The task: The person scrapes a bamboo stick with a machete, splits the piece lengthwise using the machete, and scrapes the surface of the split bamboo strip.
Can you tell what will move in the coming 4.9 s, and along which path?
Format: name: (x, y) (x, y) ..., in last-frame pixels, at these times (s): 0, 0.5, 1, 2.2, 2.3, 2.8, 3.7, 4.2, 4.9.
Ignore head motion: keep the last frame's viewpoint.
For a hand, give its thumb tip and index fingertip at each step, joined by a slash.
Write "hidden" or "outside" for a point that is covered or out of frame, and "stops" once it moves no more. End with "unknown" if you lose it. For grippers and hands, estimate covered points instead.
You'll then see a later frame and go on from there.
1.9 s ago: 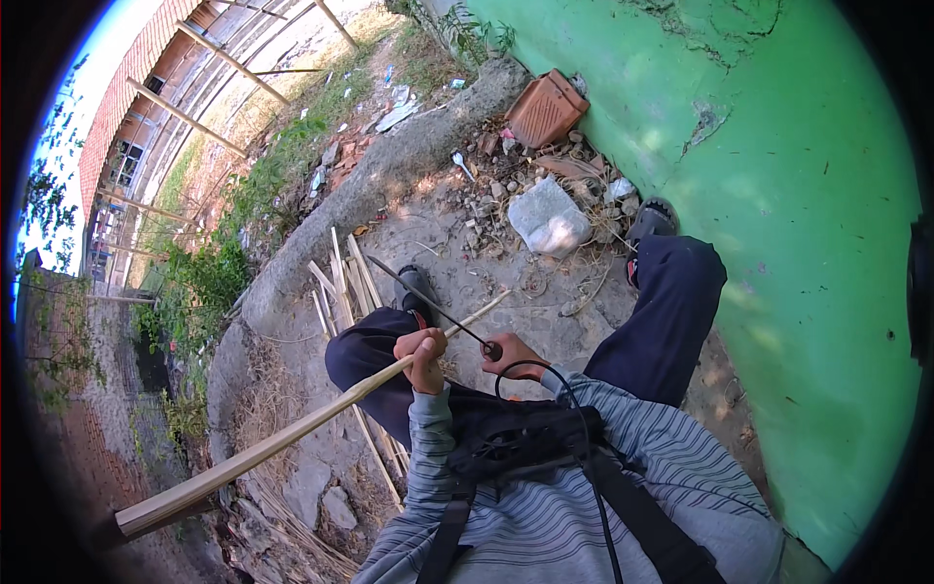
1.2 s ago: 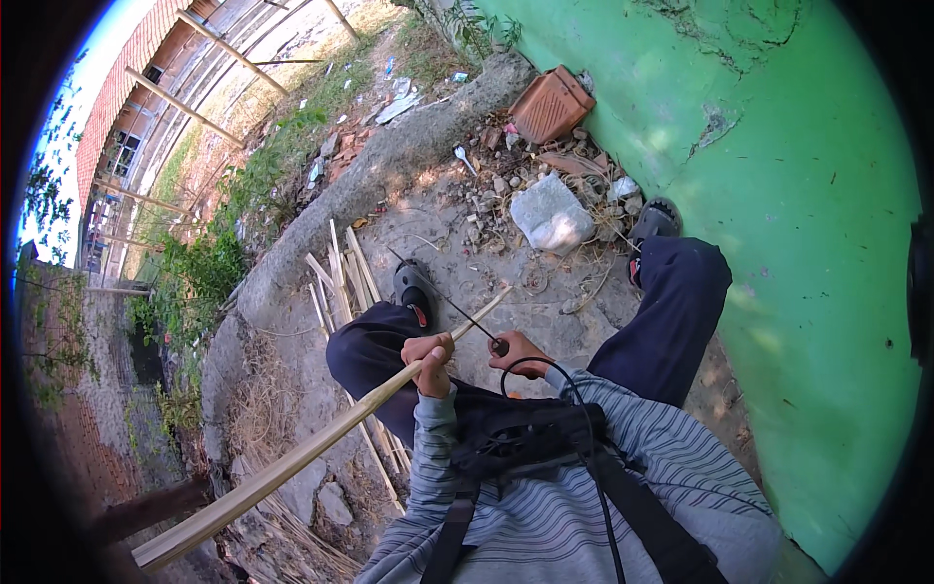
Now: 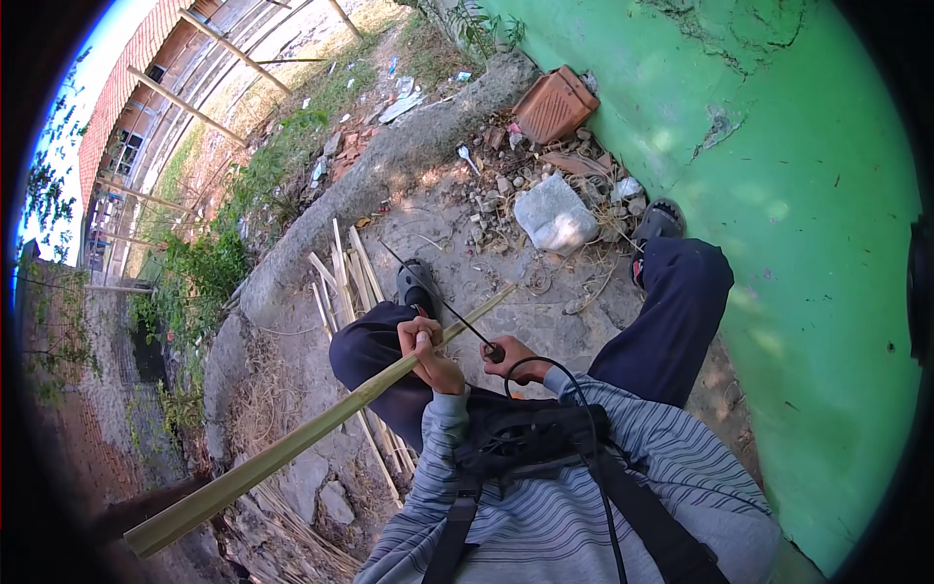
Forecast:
long bamboo strip: (347, 407) (347, 411) (348, 413) (356, 427) (351, 420) (336, 383) (330, 375) (329, 359) (330, 366)
machete with wooden handle: (441, 301) (437, 304) (440, 299) (463, 295) (459, 295) (466, 297) (490, 295) (484, 300) (451, 293)
left hand: (423, 333)/(428, 336) (421, 332)/(425, 332) (420, 333)/(424, 330) (426, 330)/(435, 334) (416, 329)/(430, 340) (400, 321)/(419, 336) (460, 330)/(431, 318) (423, 303)/(448, 324) (433, 306)/(446, 318)
right hand: (485, 366)/(494, 361) (485, 365)/(494, 359) (485, 364)/(495, 360) (492, 359)/(502, 356) (489, 361)/(500, 358) (489, 360)/(500, 357) (508, 350)/(516, 355) (502, 349)/(510, 355) (477, 353)/(488, 357)

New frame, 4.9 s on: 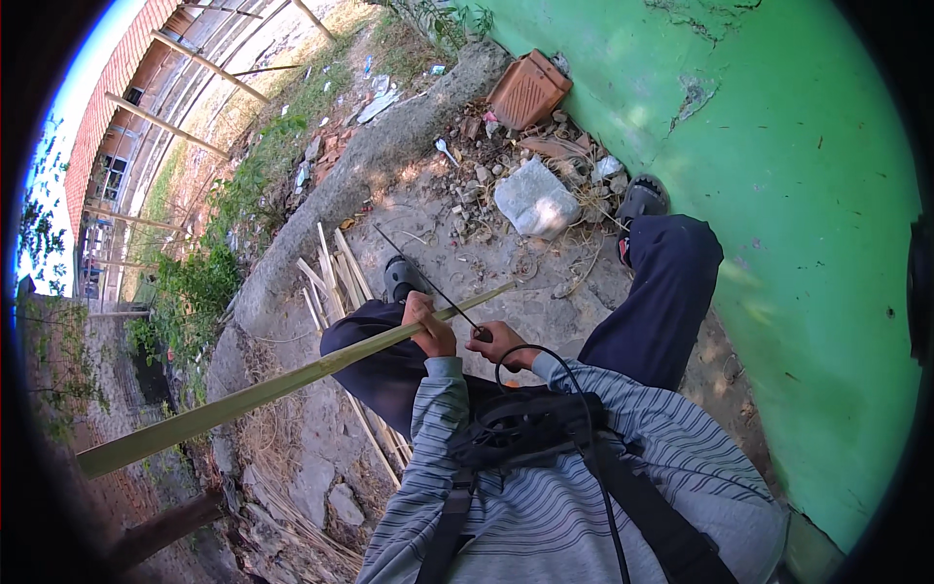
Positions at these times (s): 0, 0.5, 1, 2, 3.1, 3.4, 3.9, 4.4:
long bamboo strip: (318, 368) (313, 356) (315, 360) (306, 304) (310, 319) (312, 336) (309, 327) (308, 322)
machete with wooden handle: (435, 286) (441, 283) (457, 282) (473, 274) (467, 278) stops
left hand: (415, 300)/(429, 311) (409, 292)/(416, 292) (409, 294)/(415, 293) (416, 261)/(438, 284) (407, 279)/(428, 298) (416, 281)/(434, 306) (407, 281)/(428, 302) (411, 290)/(434, 297)
right hand: (465, 344)/(477, 347) (470, 340)/(481, 343) (479, 334)/(489, 340) (490, 331)/(498, 332) (488, 338)/(496, 337) stops

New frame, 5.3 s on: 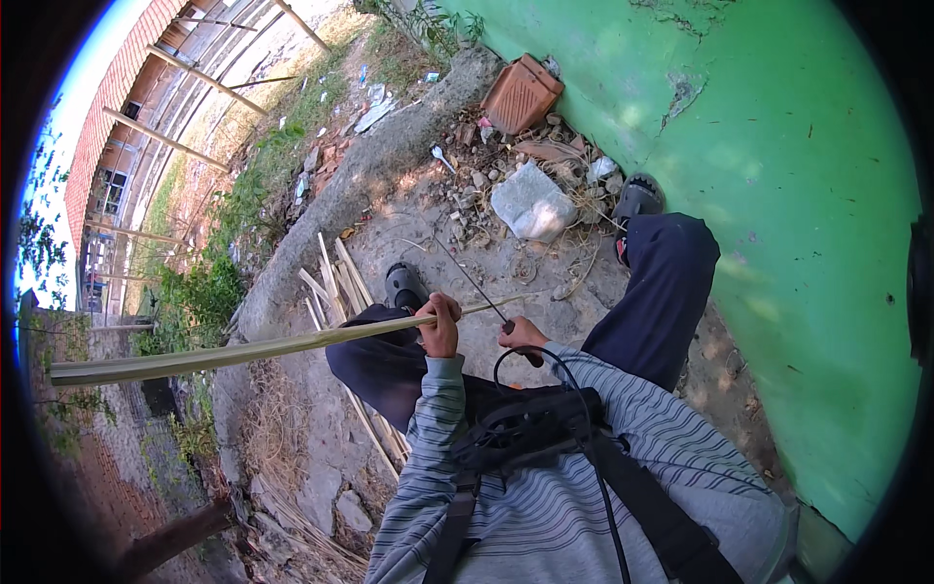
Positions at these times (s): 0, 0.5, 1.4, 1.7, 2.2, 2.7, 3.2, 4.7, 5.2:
long bamboo strip: (312, 340) (312, 349) (312, 338) (313, 346) (329, 362) (401, 325) (447, 288) (466, 240) (468, 238)
machete with wooden handle: (476, 288) (469, 289) (485, 293) (479, 293) (471, 223) (534, 111) (529, 69) (440, 206) (445, 206)
left hand: (431, 294)/(453, 313) (421, 299)/(440, 319) (409, 294)/(435, 313) (386, 303)/(413, 321) (277, 366)/(313, 373) (326, 374)/(352, 380) (446, 303)/(422, 291) (472, 245)/(469, 264) (472, 252)/(470, 263)
right hand: (498, 341)/(507, 339) (493, 345)/(501, 345) (510, 341)/(517, 340) (503, 340)/(511, 339) (492, 287)/(504, 287) (496, 195)/(509, 213) (510, 148)/(517, 160) (499, 237)/(505, 228) (508, 227)/(514, 221)

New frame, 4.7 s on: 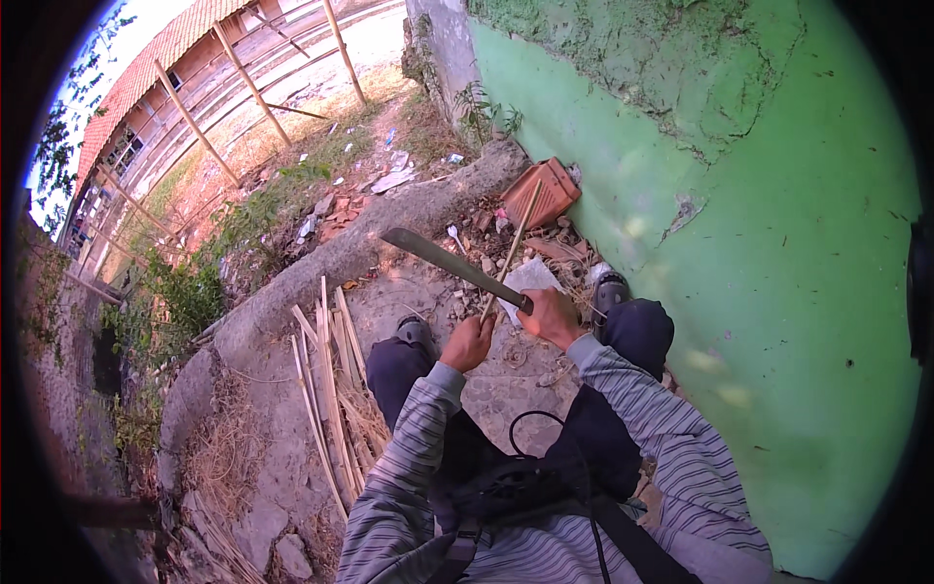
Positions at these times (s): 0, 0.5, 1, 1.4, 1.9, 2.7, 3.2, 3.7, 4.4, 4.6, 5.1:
long bamboo strip: (487, 310) (489, 309) (491, 317) (493, 330) (493, 329) (491, 330) (491, 333) (489, 343) (489, 357) (483, 359) (482, 370)
machete with wooden handle: (473, 274) (475, 276) (486, 257) (469, 305) (470, 290) (463, 302) (469, 298) (473, 297) (509, 257) (488, 282) (493, 279)
left hand: (494, 315)/(485, 332) (492, 321)/(485, 332) (494, 335)/(484, 343) (495, 341)/(482, 345) (495, 344)/(480, 347) (496, 342)/(482, 344) (494, 348)/(480, 350) (491, 356)/(478, 355) (492, 371)/(480, 369) (488, 373)/(476, 372) (483, 384)/(472, 378)
right hand: (519, 312)/(525, 306) (526, 305)/(532, 302) (533, 294)/(541, 290) (525, 322)/(530, 317) (522, 323)/(527, 318) (516, 326)/(521, 321) (519, 326)/(525, 322) (526, 326)/(529, 320) (544, 305)/(547, 300) (532, 317)/(535, 312) (538, 315)/(543, 310)

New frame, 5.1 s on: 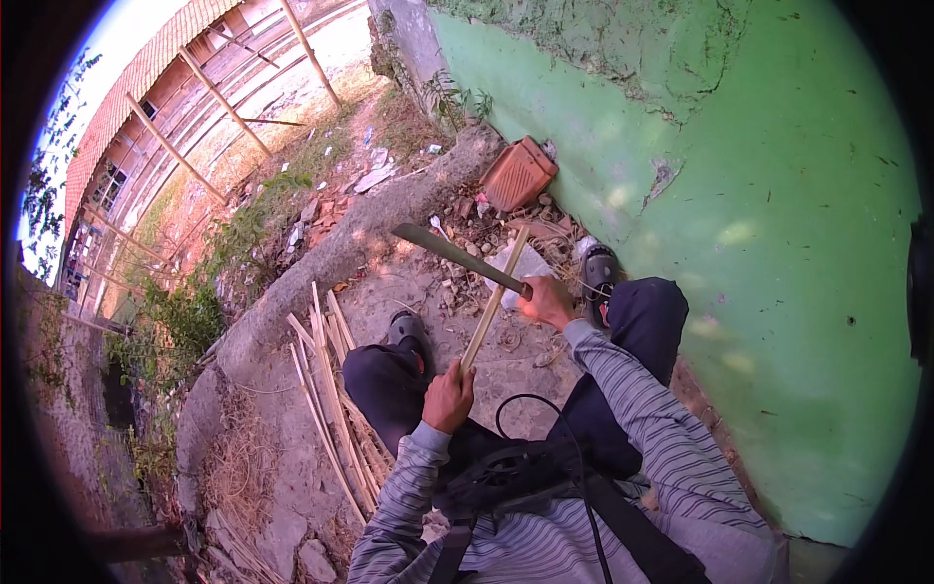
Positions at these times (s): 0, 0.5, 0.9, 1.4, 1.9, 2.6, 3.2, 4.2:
machete with wooden handle: (473, 264) (478, 257) (481, 255) (496, 239) (474, 266) (452, 304) (484, 265) (471, 280)
left hand: (472, 371)/(461, 366) (465, 382)/(455, 380) (463, 388)/(453, 384) (472, 375)/(465, 374) (476, 361)/(469, 368) (468, 352)/(466, 373) (472, 362)/(470, 384) (462, 375)/(457, 394)
right hand: (522, 296)/(527, 290) (524, 290)/(526, 284) (527, 291)/(529, 283) (526, 289)/(533, 288) (517, 301)/(522, 300) (506, 322)/(508, 317) (523, 305)/(525, 303) (521, 309)/(526, 304)

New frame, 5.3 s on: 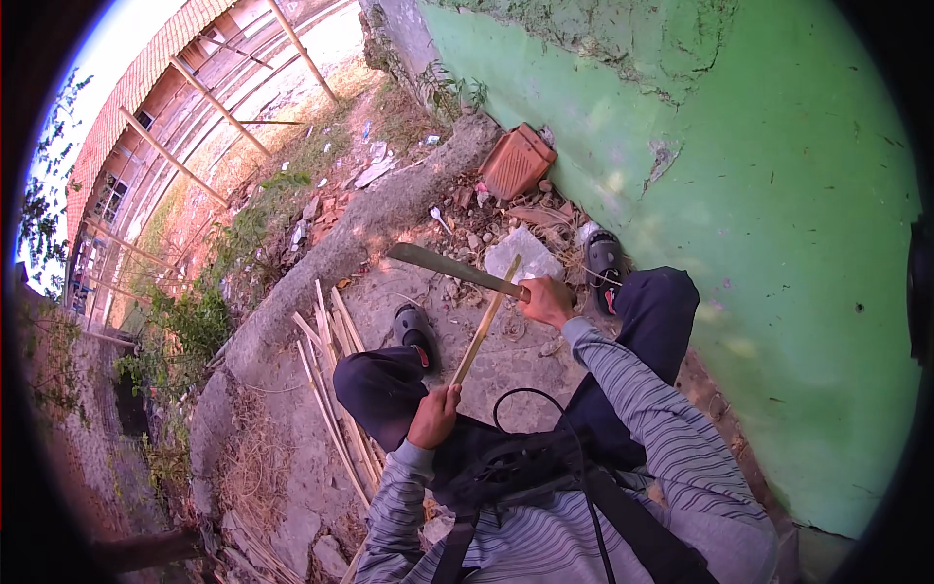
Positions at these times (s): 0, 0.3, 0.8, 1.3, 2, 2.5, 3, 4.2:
long bamboo strip: (454, 385) (452, 388) (448, 396) (445, 399) (468, 348) (476, 344) (478, 346) (482, 354)
machete with wooden handle: (470, 273) (469, 276) (482, 254) (470, 277) (448, 311) (452, 312) (458, 301) (501, 245)
left hand: (456, 387)/(455, 398) (452, 391)/(449, 406) (452, 396)/(448, 409) (448, 401)/(447, 414) (468, 355)/(463, 368) (485, 352)/(473, 359) (485, 354)/(475, 357) (483, 361)/(477, 371)
right hand: (524, 299)/(528, 294) (524, 297)/(528, 294) (526, 294)/(530, 291) (520, 303)/(524, 300) (502, 330)/(505, 326) (504, 339)/(506, 332) (510, 327)/(513, 323) (528, 297)/(534, 295)

